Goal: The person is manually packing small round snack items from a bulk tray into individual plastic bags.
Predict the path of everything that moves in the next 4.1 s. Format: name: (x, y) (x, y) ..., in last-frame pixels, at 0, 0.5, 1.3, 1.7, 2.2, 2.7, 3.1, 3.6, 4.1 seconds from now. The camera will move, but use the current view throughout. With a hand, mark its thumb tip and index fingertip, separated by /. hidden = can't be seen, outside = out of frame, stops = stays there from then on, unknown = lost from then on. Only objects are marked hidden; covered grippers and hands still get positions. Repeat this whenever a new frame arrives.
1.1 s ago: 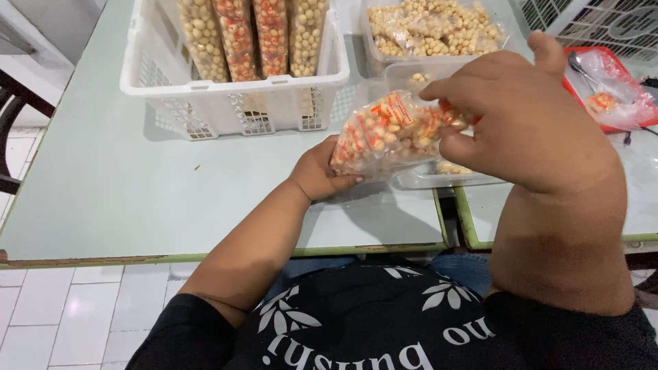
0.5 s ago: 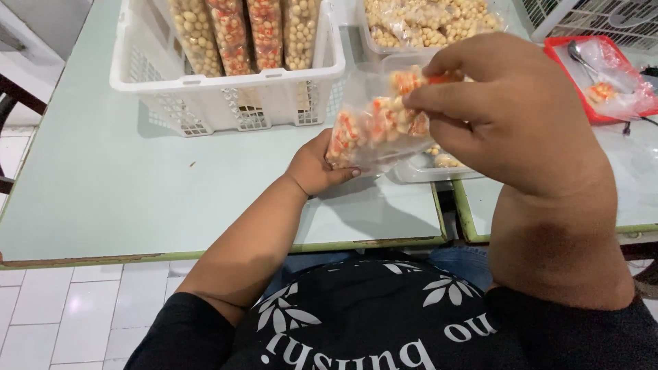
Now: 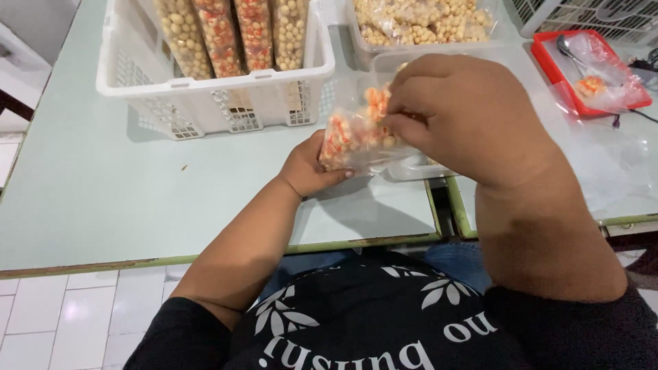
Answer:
left hand: (349, 174)/(342, 137) (350, 174)/(345, 141) (349, 176)/(343, 135) (348, 177)/(343, 139) (348, 175)/(344, 138) (345, 174)/(344, 138) (352, 202)/(351, 139) (362, 161)/(338, 113) (364, 182)/(326, 117)
right hand: (394, 116)/(397, 113) (368, 109)/(367, 102) (401, 151)/(412, 131) (427, 131)/(385, 141) (392, 142)/(380, 128) (391, 141)/(383, 134) (369, 151)/(406, 141) (390, 142)/(408, 112) (409, 134)/(411, 114)

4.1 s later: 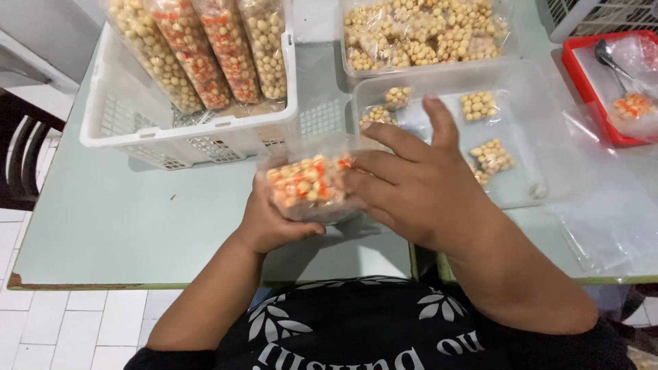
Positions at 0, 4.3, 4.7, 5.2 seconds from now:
clear bag of round snacks with orange print: (308, 183) (245, 99) stops
left hand: (318, 233)/(284, 164) (260, 138)/(197, 105) (312, 253)/(293, 212) (312, 248)/(306, 224)
right hand: (352, 196)/(349, 178) (363, 269)/(342, 247) (369, 274)/(356, 261) (576, 195)/(626, 174)

